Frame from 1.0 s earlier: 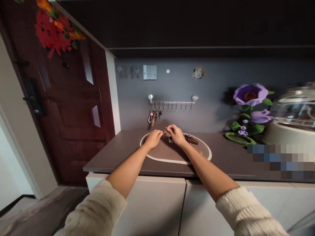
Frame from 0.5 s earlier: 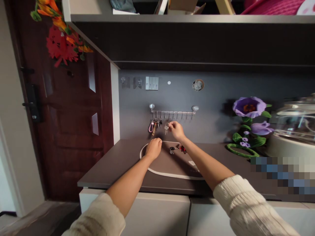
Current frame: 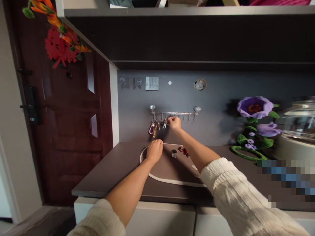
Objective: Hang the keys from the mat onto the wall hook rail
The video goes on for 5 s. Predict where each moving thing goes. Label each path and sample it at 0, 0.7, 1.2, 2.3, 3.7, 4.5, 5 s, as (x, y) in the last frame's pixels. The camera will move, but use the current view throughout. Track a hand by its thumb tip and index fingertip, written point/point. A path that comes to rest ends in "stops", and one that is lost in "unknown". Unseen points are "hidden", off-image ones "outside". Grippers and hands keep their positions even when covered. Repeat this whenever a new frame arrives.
small silver key on a ring: (174, 155) (174, 155) (174, 155) (173, 155) (173, 149) (174, 131) (171, 125)
left hand: (161, 142)/(163, 145) (161, 142)/(162, 145) (162, 145)/(163, 146) (171, 155)/(171, 155) (173, 146)/(170, 145) (168, 145)/(168, 147) (169, 146)/(169, 148)
right hand: (169, 119)/(167, 119) (169, 121)/(167, 121) (171, 124)/(170, 125) (175, 152)/(173, 152) (173, 146)/(173, 146) (175, 129)/(176, 130) (172, 120)/(173, 121)

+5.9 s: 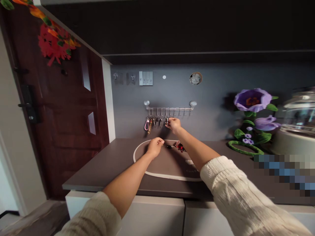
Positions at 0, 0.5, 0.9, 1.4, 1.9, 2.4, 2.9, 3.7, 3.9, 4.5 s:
black-headed key: (169, 147) (169, 147) (169, 147) (168, 147) (169, 144) (169, 142) (171, 141) (174, 124) (173, 120) (171, 120)
left hand: (163, 142)/(164, 143) (163, 144)/(163, 143) (165, 149)/(165, 144) (165, 147)/(165, 147) (166, 141)/(167, 142) (168, 139)/(168, 140) stops
right hand: (168, 119)/(169, 119) (172, 128)/(173, 126) (176, 141)/(175, 139) (174, 146)/(171, 145) (171, 145)/(170, 144) (172, 141)/(170, 140) (173, 138)/(172, 140) (176, 121)/(175, 123) (175, 116)/(174, 117) (172, 116)/(172, 116)

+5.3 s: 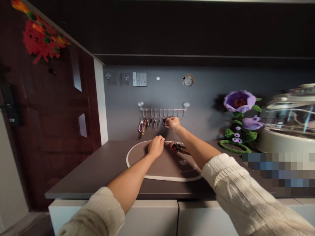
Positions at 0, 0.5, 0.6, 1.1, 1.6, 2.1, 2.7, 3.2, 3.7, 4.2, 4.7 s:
keys with red keychain: (174, 147) (174, 147) (174, 147) (174, 147) (174, 148) (174, 148) (174, 147) (173, 146) (174, 144) (175, 141) (176, 139)
left hand: (163, 138)/(164, 141) (164, 140)/(165, 142) (165, 140)/(166, 142) (168, 145)/(169, 146) (171, 143)/(173, 144) (172, 147)/(173, 147) (173, 146)/(173, 147) (172, 140)/(173, 141) (174, 136)/(175, 137) (174, 133)/(173, 133) (174, 132)/(172, 131)
right hand: (167, 120)/(166, 120) (171, 120)/(170, 120) (172, 121)/(172, 121) (178, 136)/(178, 136) (182, 149)/(182, 148) (181, 152)/(180, 150) (181, 152)/(180, 150) (180, 150)/(179, 147) (177, 149)/(176, 146) (178, 144)/(175, 145) (178, 145)/(177, 144)

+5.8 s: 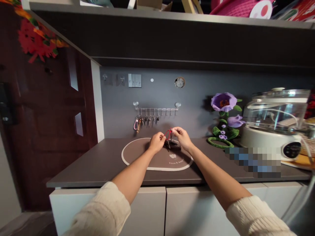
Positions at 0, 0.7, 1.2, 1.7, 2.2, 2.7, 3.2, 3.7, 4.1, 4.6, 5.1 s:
keys with red keychain: (170, 135) (164, 122) stops
left hand: (164, 137)/(165, 138) (160, 134)/(161, 135) (159, 133)/(160, 135) (158, 133)/(160, 135) (158, 134)/(160, 135) (161, 137)/(163, 138) (163, 140)/(165, 141) (164, 140)/(165, 141) (165, 141)/(167, 141) (169, 141)/(169, 137) (172, 139)/(172, 141)
right hand: (172, 130)/(172, 131) (165, 114)/(166, 117) (163, 113)/(163, 115) (163, 114)/(162, 116) (165, 117)/(163, 118) (171, 137)/(170, 138) (172, 148)/(171, 147) (173, 139)/(172, 139) (174, 133)/(173, 134) (178, 128)/(176, 130) (178, 127)/(176, 128)

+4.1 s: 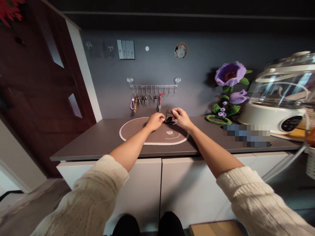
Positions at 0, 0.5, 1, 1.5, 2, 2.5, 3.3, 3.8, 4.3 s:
keys with brown leather fob: (170, 117) (172, 115) (172, 115) (166, 112) (162, 112) (160, 119) (165, 120) (168, 118) (171, 104)
left hand: (164, 119)/(165, 119) (167, 118)/(168, 115) (170, 117)/(170, 118) (163, 109)/(163, 110) (159, 106)/(158, 107) (161, 106)/(160, 107) (166, 111)/(165, 111) (161, 111)/(162, 114) (160, 112)/(161, 115)
right hand: (172, 110)/(172, 112) (176, 105)/(175, 107) (177, 104)/(175, 105) (180, 104)/(178, 105) (173, 113)/(171, 113) (166, 117)/(165, 116) (169, 112)/(169, 113) (173, 108)/(174, 110) (171, 95)/(173, 97)

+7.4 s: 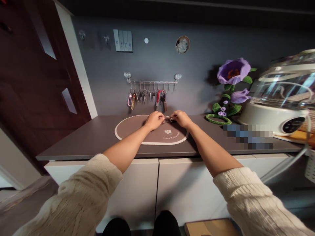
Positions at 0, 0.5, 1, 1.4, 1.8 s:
left hand: (163, 118)/(164, 119) (164, 117)/(166, 117) (167, 116)/(168, 115) (165, 113)/(165, 114) (164, 110)/(164, 111)
right hand: (173, 118)/(170, 118) (171, 115)/(169, 115) (168, 113)/(167, 114) (167, 113)/(167, 111) (167, 112)/(168, 113)

